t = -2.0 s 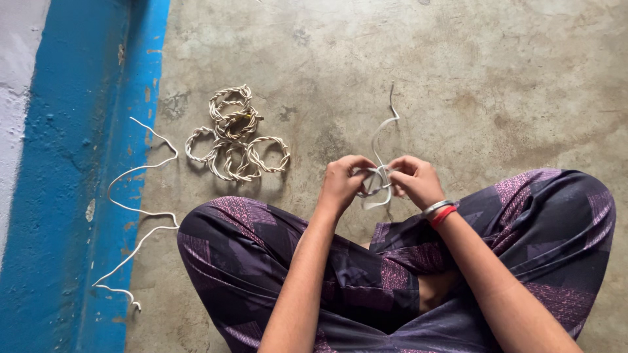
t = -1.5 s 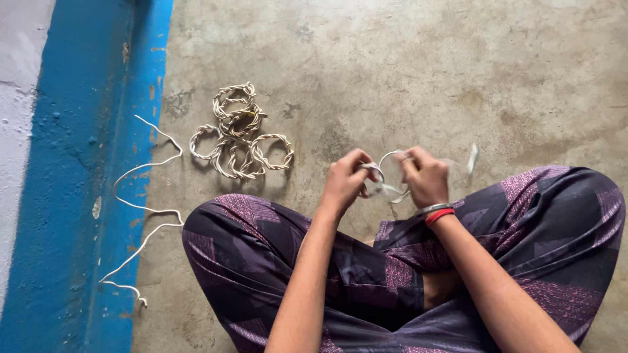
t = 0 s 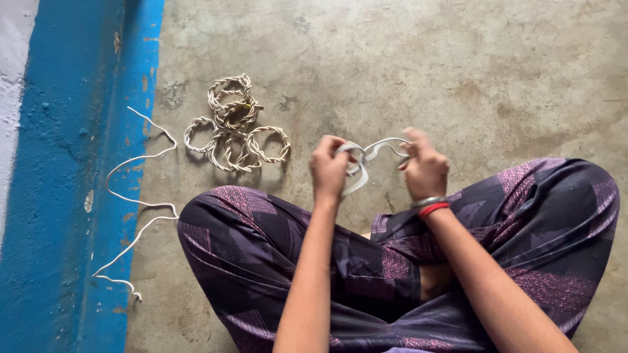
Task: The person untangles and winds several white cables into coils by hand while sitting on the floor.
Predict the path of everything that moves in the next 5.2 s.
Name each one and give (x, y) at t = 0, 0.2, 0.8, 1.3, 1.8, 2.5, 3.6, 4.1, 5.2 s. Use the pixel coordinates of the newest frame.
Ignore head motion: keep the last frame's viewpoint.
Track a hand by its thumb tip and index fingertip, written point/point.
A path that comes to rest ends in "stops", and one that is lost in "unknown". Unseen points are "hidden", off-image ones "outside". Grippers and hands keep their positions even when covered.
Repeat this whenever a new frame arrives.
white flat USB cable: (363, 157) (364, 147) (360, 158) (355, 149) (374, 160) (375, 154) (434, 129) (384, 120) (343, 129)
left hand: (345, 151)/(349, 146) (329, 148)/(326, 140) (330, 143)/(350, 130) (337, 157)/(330, 132) (369, 171)/(365, 149) (371, 147)/(380, 146) (345, 150)/(337, 137) (276, 115)/(275, 119) (171, 129)/(176, 125)
right hand: (413, 148)/(406, 131) (435, 152)/(443, 136) (381, 180)/(373, 145) (373, 166)/(364, 161) (379, 163)/(375, 166) (374, 164)/(370, 162) (468, 101)/(467, 103) (455, 118)/(460, 117) (501, 110)/(502, 110)

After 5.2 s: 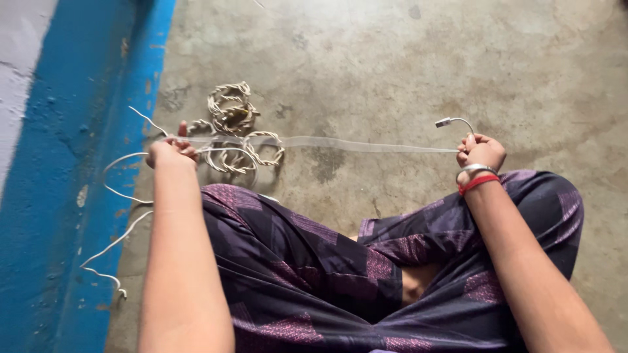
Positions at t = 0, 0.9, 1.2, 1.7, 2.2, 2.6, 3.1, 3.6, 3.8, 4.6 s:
white flat USB cable: (329, 143) (314, 146) (287, 128) (89, 108) (94, 211) (84, 184) stops
off-white twisted cable coil: (264, 148) (264, 148) (264, 148) (264, 148) (264, 148) (264, 148) (267, 147) (333, 157) (348, 151) (349, 152)
left hand: (164, 135)/(170, 132) (314, 140)/(328, 141) (283, 134)/(287, 110) (117, 113)/(93, 89) (105, 177)/(51, 167) (241, 153)/(213, 129) (269, 149)/(273, 147) (329, 152)/(335, 152) (326, 142)/(336, 145) (334, 148)/(335, 154)
right hand: (471, 136)/(471, 136) (313, 168)/(310, 159) (309, 163)/(308, 142) (337, 152)/(330, 145) (340, 151)/(333, 144) (379, 163)/(375, 152) (380, 167)/(380, 156) (342, 172)/(342, 156) (359, 157)/(358, 159) (358, 158)/(356, 160)

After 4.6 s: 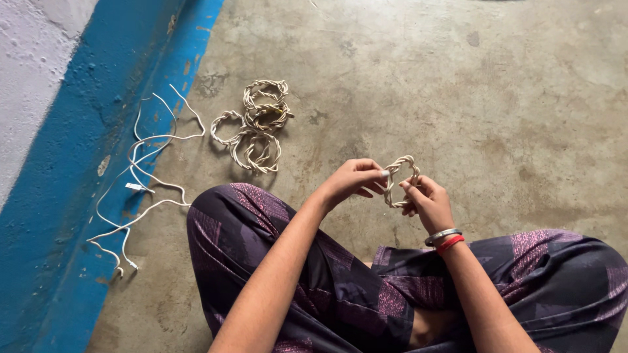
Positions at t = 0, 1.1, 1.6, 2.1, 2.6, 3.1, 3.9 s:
off-white twisted cable coil: (401, 181) (396, 179) (402, 186) (404, 188) (402, 192) (398, 194) (385, 198)
left hand: (384, 172)/(383, 178) (375, 158)/(380, 165) (386, 174)/(389, 163) (386, 176)/(387, 179) (389, 183)/(383, 185) (390, 197)/(383, 190) (378, 184)/(376, 185)
right hand: (406, 184)/(403, 185) (414, 176)/(408, 194) (413, 175)/(411, 197) (410, 180)/(411, 201) (415, 186)/(419, 197) (411, 185)/(413, 198) (394, 186)/(401, 198)

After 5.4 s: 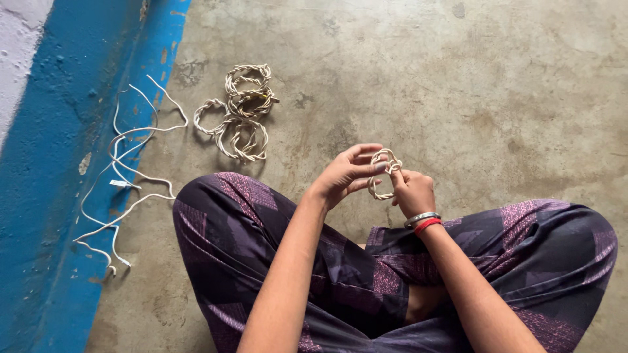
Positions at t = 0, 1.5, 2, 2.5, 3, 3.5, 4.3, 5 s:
off-white twisted cable coil: (385, 174) (384, 176) (380, 176) (381, 174) (383, 184) (384, 180) (360, 185) (372, 189)
left hand: (380, 165)/(380, 148) (382, 172)/(380, 165) (389, 168)/(379, 149) (376, 149)/(382, 147) (385, 188)/(391, 171) (362, 158)/(376, 159) (345, 163)/(343, 158) (354, 147)/(354, 138)
right hand: (392, 167)/(390, 183) (400, 165)/(397, 168) (399, 164)/(395, 165) (392, 166)/(387, 170) (392, 172)/(386, 173) (385, 173)/(390, 170) (376, 180)/(373, 178) (388, 174)/(384, 180)

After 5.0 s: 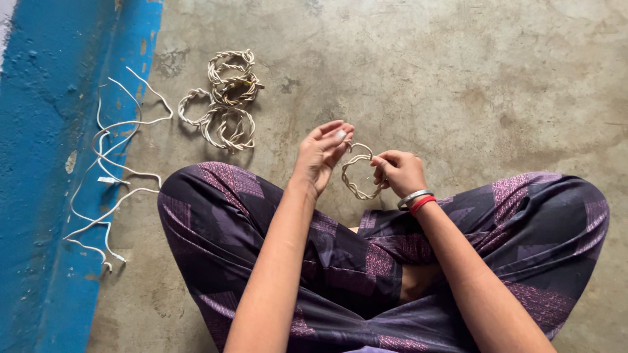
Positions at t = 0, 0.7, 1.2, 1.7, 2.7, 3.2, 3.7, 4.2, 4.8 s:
off-white twisted cable coil: (362, 175) (365, 167) (366, 168) (370, 147) (393, 156) (387, 155) (382, 155) (389, 160) (391, 160)
left hand: (341, 132)/(341, 123) (371, 168)/(365, 159) (362, 157)/(363, 152) (353, 130)/(363, 141) (370, 147)/(372, 160) (386, 179)/(380, 172) (379, 169)/(373, 168) (329, 129)/(338, 136) (374, 155)/(379, 159)
right hand: (378, 158)/(374, 164) (381, 151)/(375, 158) (378, 152)/(376, 154) (393, 140)/(385, 146) (399, 140)/(403, 145) (406, 137)/(402, 146) (393, 144)/(390, 152) (414, 138)/(405, 147) (408, 139)/(404, 143)

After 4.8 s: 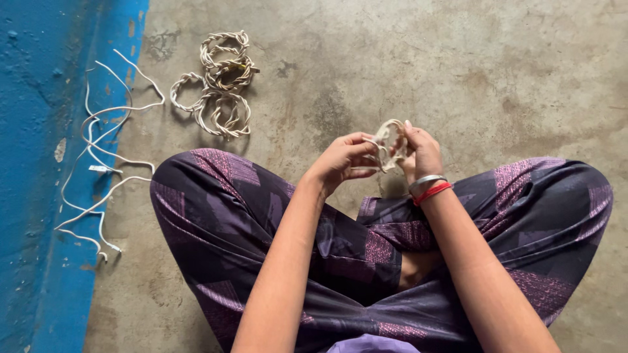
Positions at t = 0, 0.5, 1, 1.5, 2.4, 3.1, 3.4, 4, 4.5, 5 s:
off-white twisted cable coil: (391, 145) (371, 134) (377, 134) (371, 132) (382, 134) (371, 139) (376, 143) (372, 141) (351, 132) (365, 131)
left hand: (373, 140)/(378, 144) (358, 129)/(366, 131) (364, 135)/(371, 136) (349, 125)/(355, 130) (370, 130)/(372, 128) (345, 131)/(356, 135) (380, 153)/(382, 157) (375, 149)/(346, 114) (346, 131)/(341, 126) (358, 135)/(356, 126)
right hand: (409, 123)/(403, 127) (397, 141)/(402, 132) (379, 147)/(373, 142) (378, 145)/(374, 143) (380, 136)/(375, 127) (392, 139)/(387, 132) (392, 139)/(390, 135) (384, 141)/(378, 137) (368, 157)/(357, 142) (377, 141)/(375, 146)

